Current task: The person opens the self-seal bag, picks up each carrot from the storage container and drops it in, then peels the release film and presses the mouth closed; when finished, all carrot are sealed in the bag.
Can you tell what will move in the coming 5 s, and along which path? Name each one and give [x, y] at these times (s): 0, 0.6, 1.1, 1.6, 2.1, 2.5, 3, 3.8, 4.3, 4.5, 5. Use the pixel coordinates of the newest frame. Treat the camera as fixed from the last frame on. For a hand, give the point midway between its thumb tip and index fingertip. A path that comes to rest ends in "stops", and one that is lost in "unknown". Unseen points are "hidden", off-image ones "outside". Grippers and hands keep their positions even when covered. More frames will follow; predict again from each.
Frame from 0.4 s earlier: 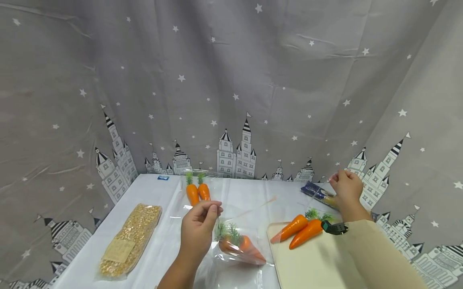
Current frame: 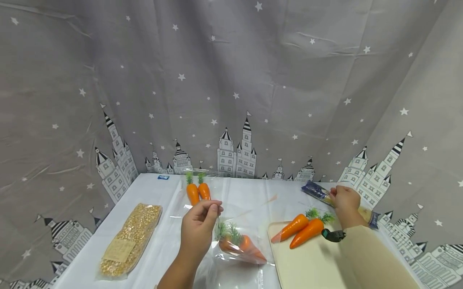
thin release film strip: [327, 197] [340, 200] hidden hidden hidden hidden hidden hidden hidden hidden hidden
right hand: [327, 186] [340, 189] [303, 187] [272, 204] [271, 202] [273, 203] [275, 202] [281, 209] [283, 212] stops

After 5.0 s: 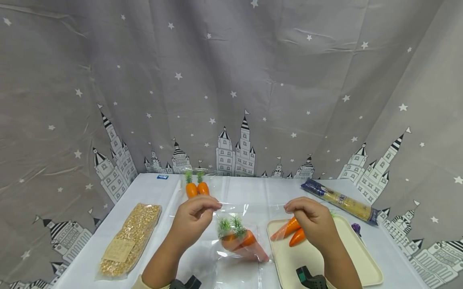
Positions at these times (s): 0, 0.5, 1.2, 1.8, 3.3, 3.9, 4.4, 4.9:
right hand: [283, 209] [278, 206] [275, 202] [229, 201] [238, 219] [257, 221] [267, 221] [270, 219]

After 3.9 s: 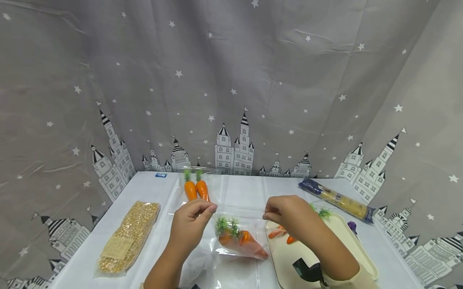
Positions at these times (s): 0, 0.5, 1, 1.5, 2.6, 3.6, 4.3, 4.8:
clear self-seal bag with two carrots: [241, 236] [241, 236] [242, 235] [243, 234] [239, 229] [239, 198] [238, 177] [238, 192]
left hand: [208, 207] [206, 209] [204, 208] [209, 207] [225, 239] [225, 209] [224, 186] [223, 196]
right hand: [256, 218] [266, 218] [269, 215] [271, 212] [250, 249] [238, 222] [235, 192] [236, 201]

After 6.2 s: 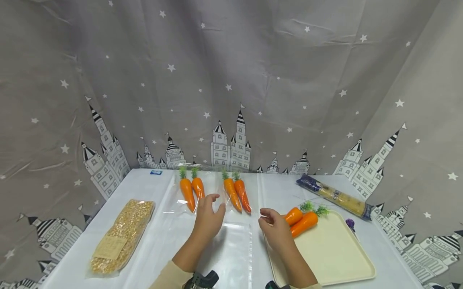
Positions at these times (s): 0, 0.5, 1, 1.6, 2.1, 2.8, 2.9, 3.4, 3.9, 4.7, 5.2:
clear self-seal bag: [218, 254] [218, 254] [218, 254] [205, 257] [204, 257] [203, 253] [203, 252] [205, 247] [205, 246] [200, 250] [198, 251]
left hand: [213, 199] [216, 236] [222, 252] unknown
right hand: [251, 214] [249, 233] [238, 253] [235, 260] [236, 260] [236, 258] [237, 258] [252, 246] [290, 232] [310, 225] [307, 225]

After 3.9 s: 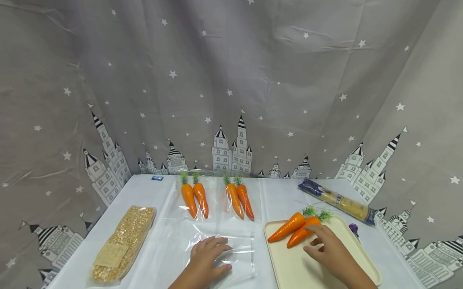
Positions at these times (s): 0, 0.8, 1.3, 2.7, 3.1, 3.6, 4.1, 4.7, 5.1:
orange toy carrot: [304, 230] [304, 230] [305, 230] [305, 240] [305, 240] [305, 242] [294, 244] [278, 249] [267, 250]
right hand: [293, 237] [313, 229] [309, 230] [306, 238] [308, 240] [309, 242] [299, 243] [283, 247] [271, 249]

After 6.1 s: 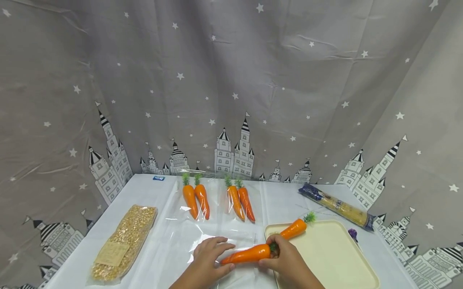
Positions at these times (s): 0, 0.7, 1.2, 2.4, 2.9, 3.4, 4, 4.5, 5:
orange toy carrot: [250, 254] [244, 258] [238, 265] [231, 276] stops
right hand: [253, 253] [243, 257] [243, 262] [236, 271] [239, 271] [247, 266] [275, 244] [300, 227] [304, 215]

